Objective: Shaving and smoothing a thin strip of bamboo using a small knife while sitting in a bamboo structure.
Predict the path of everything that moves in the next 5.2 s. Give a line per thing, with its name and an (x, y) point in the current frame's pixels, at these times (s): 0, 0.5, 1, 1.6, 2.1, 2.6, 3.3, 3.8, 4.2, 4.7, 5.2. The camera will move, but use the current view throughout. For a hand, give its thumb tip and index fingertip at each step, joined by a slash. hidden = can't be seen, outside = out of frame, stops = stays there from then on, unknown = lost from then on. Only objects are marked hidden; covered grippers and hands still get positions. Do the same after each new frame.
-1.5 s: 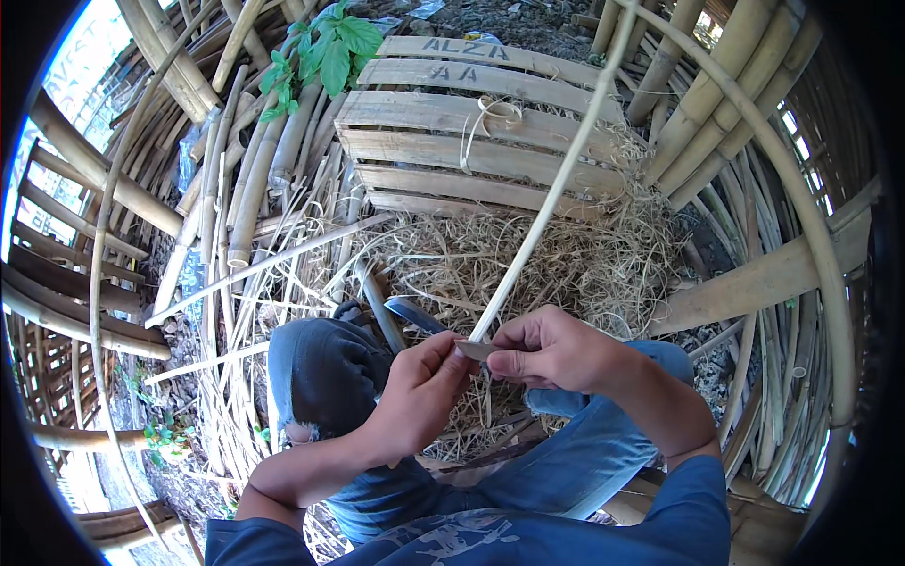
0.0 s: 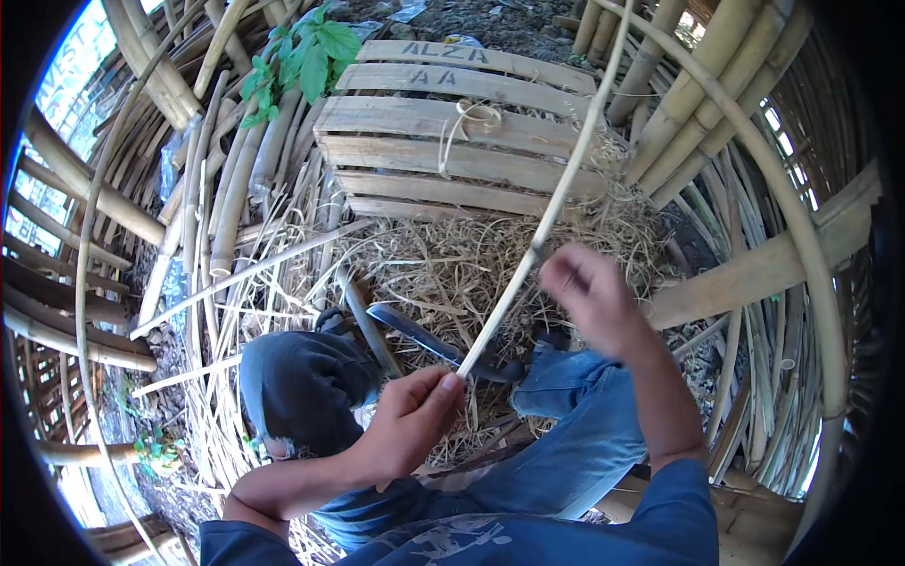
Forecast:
long thin bamboo strip: (549, 219) (530, 216) (531, 217) (533, 217) (532, 217) (550, 232) (574, 242) (589, 243) (527, 244) (540, 235) (552, 242)
small green-handled knife: (559, 269) (517, 310) (489, 337) (490, 345) (506, 313) (567, 237) (634, 188) (645, 192) (573, 239) stops
left hand: (458, 378)/(464, 406) (452, 373)/(459, 403) (452, 371)/(458, 404) (452, 368)/(460, 396) (451, 370)/(458, 403) (452, 389)/(459, 420) (451, 406)/(455, 435) (463, 413)/(467, 438) (471, 347)/(488, 376) (488, 353)/(493, 387) (485, 356)/(487, 389)
right hand: (547, 267)/(553, 285) (498, 315)/(517, 322) (485, 336)/(502, 338) (477, 350)/(496, 348) (500, 318)/(520, 321) (566, 235)/(574, 251) (623, 184)/(638, 176) (634, 188)/(645, 200) (555, 245)/(577, 258) (568, 231)/(587, 237) (554, 244)/(597, 231)

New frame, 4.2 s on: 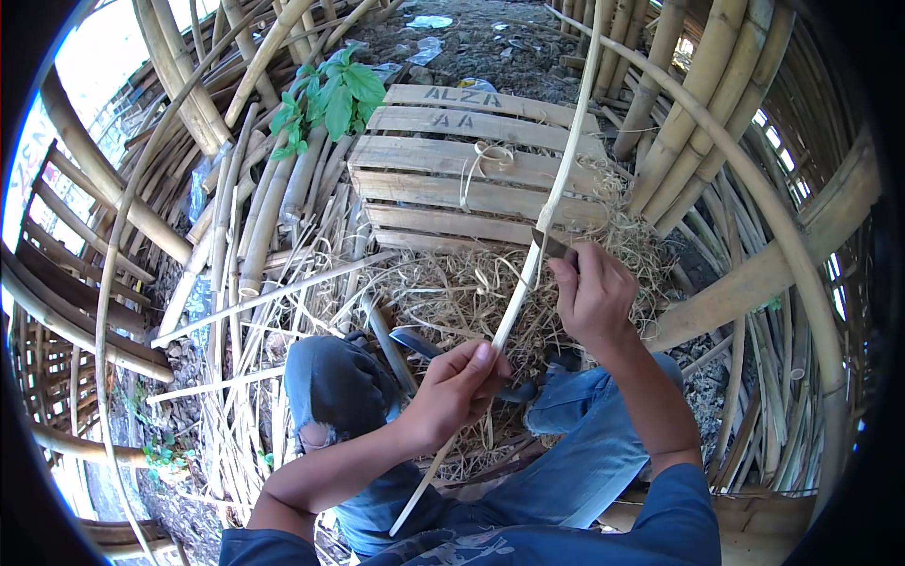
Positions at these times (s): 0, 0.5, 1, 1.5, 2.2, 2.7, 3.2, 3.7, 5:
long thin bamboo strip: (532, 260) (542, 253) (552, 259) (493, 249) (313, 231) (375, 286) (403, 350) (440, 257) (463, 273)
small green-handled knife: (568, 255) (569, 249) (568, 253) (647, 216) (482, 353) (569, 317) (602, 279) hidden (466, 306)
left hand: (487, 347)/(502, 374) (502, 353)/(507, 383) (499, 355)/(501, 386) (464, 352)/(471, 381) (327, 243)/(334, 227) (341, 294)/(327, 258) (378, 374)/(383, 373) (434, 260)/(458, 286) (457, 295)/(463, 307)
right hand: (554, 259)/(574, 271) (564, 248)/(581, 253) (553, 259)/(590, 249) (654, 193)/(639, 218) (446, 372)/(450, 365) (556, 356)/(558, 355) (620, 262)/(598, 285) (560, 229)/(523, 256) (457, 307)/(485, 302)

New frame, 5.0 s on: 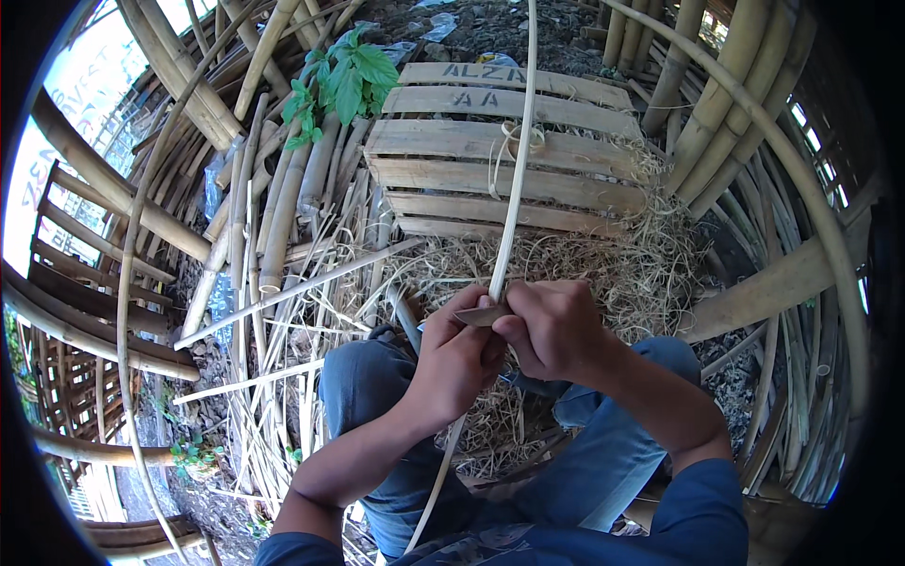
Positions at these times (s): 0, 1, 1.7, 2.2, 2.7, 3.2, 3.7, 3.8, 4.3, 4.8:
long thin bamboo strip: (501, 276) (519, 283) (506, 278) (504, 279) (506, 281) (509, 277) (534, 269) (490, 252) (507, 256) (490, 256)
small green-handled knife: (503, 313) (566, 224) (526, 271) (516, 300) (526, 272) (527, 273) (608, 183) (621, 213) (571, 252) (552, 258)
left hand: (493, 301)/(500, 316) (507, 319)/(515, 345) (499, 304)/(515, 317) (493, 310)/(502, 337) (493, 318)/(500, 343) (495, 330)/(495, 350) (503, 355)/(507, 377) (478, 328)/(489, 353) (539, 308)/(519, 321) (521, 313)/(492, 325)
right hand: (494, 316)/(523, 307) (560, 216)/(561, 238) (530, 269)/(542, 286) (512, 295)/(539, 293) (516, 281)/(538, 286) (524, 270)/(547, 275) (609, 176)/(608, 201) (626, 167)/(602, 199) (605, 208)/(533, 218) (581, 200)/(575, 244)

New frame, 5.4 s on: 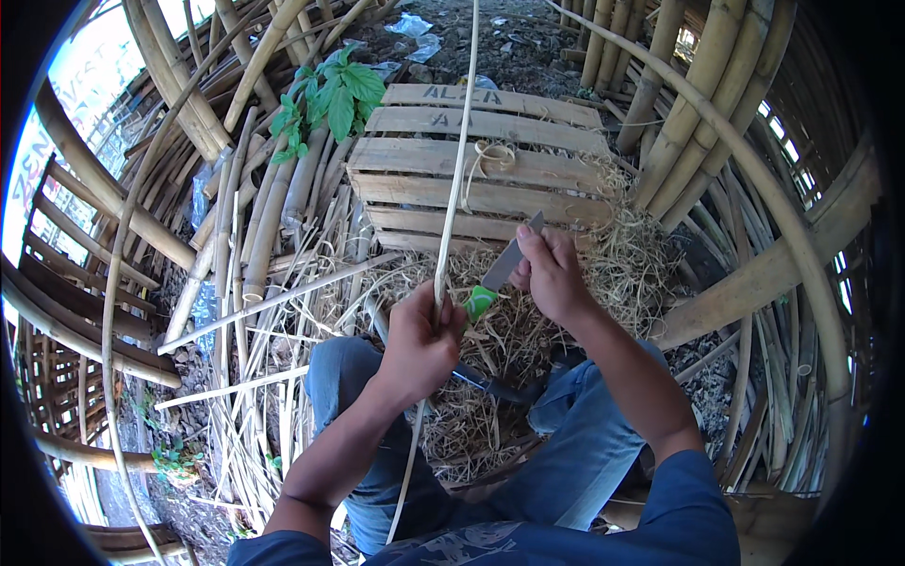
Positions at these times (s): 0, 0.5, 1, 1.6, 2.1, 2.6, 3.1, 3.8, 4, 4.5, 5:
long thin bamboo strip: (443, 262) (444, 269) (428, 274) (442, 256) (441, 258) (438, 265) (435, 269) (428, 236) (472, 247) (511, 279) (500, 278)
small green-handled knife: (498, 273) (488, 264) (590, 155) (586, 159) (540, 194) (451, 263) (453, 270) (508, 228) (517, 259) (499, 330) (495, 322)
left hand: (461, 310)/(445, 319) (460, 301)/(451, 309) (451, 299)/(439, 311) (445, 266)/(463, 285) (437, 273)/(454, 279) (433, 274)/(446, 299) (427, 277)/(438, 305) (434, 207)/(447, 234) (466, 230)/(475, 263) (470, 334)/(473, 361) (461, 334)/(464, 362)
right hand: (523, 226)/(528, 265) (477, 280)/(456, 311) (589, 149)/(598, 148) (586, 145)/(596, 143) (523, 177)/(521, 198) (451, 265)/(478, 266) (452, 270)/(480, 270) (505, 212)/(492, 221) (507, 245)/(498, 264) (492, 330)/(493, 349) (499, 312)/(498, 327)

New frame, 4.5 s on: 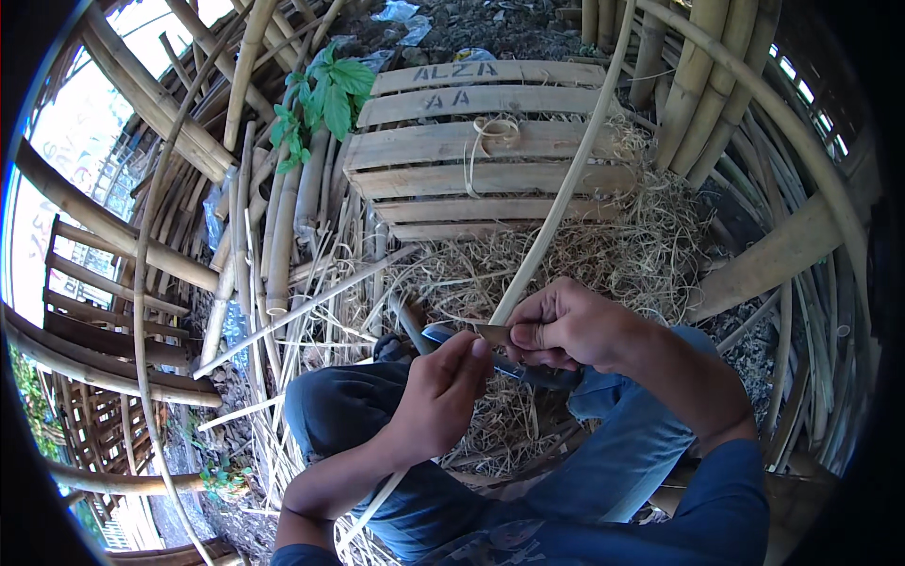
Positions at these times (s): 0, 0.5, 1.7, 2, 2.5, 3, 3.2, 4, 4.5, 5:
long thin bamboo strip: (523, 276) (510, 276) (503, 277) (529, 296) (501, 280) (487, 278) (485, 278) (511, 275) (478, 271) (486, 276)
small green-handled knife: (515, 335) (510, 326) (522, 312) (586, 233) (517, 318) (510, 301) (510, 299) (514, 287) stops
left hand: (482, 344)/(489, 371) (473, 344)/(479, 372) (461, 348)/(467, 387) (477, 373)/(481, 409) (462, 353)/(472, 387) (458, 348)/(471, 383) (457, 349)/(470, 384) (464, 371)/(476, 402) (456, 346)/(467, 376) (462, 351)/(472, 383)
right hand: (506, 337)/(509, 357) (514, 314)/(513, 331) (516, 311)/(514, 327) (576, 235)/(582, 249) (488, 328)/(511, 332) (496, 310)/(518, 310) (496, 306)/(519, 303) (556, 224)/(563, 234) (510, 287)/(529, 295) (509, 289)/(530, 291)

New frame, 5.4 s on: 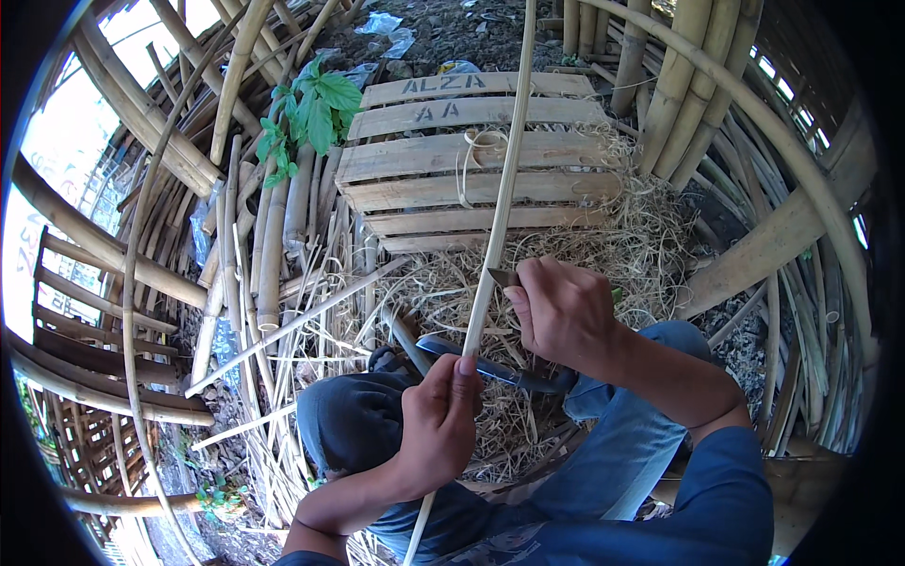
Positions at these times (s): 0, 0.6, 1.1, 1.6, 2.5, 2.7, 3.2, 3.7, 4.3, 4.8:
long thin bamboo strip: (486, 283) (502, 283) (534, 287) (511, 283) (531, 286) (531, 287) (545, 291) (585, 305) (633, 326) (504, 289)
small green-handled knife: (520, 282) (547, 236) (582, 199) (548, 249) (577, 216) (583, 207) (618, 172) (674, 161) hidden hidden
left hand: (466, 358)/(476, 389) (474, 369)/(483, 399) (485, 387)/(489, 416) (470, 378)/(477, 416) (467, 397)/(466, 439) (465, 400)/(460, 442) (467, 409)/(464, 453) (474, 446)/(468, 478) (483, 459)/(470, 487) (456, 400)/(477, 406)
right hand: (509, 290)/(532, 286) (537, 242)/(554, 244) (567, 209)/(578, 221) (538, 260)/(553, 259) (569, 232)/(578, 237) (581, 216)/(591, 217) (609, 187)/(617, 189) (673, 165)/(677, 171) (707, 170)/(705, 179) (580, 245)/(589, 254)

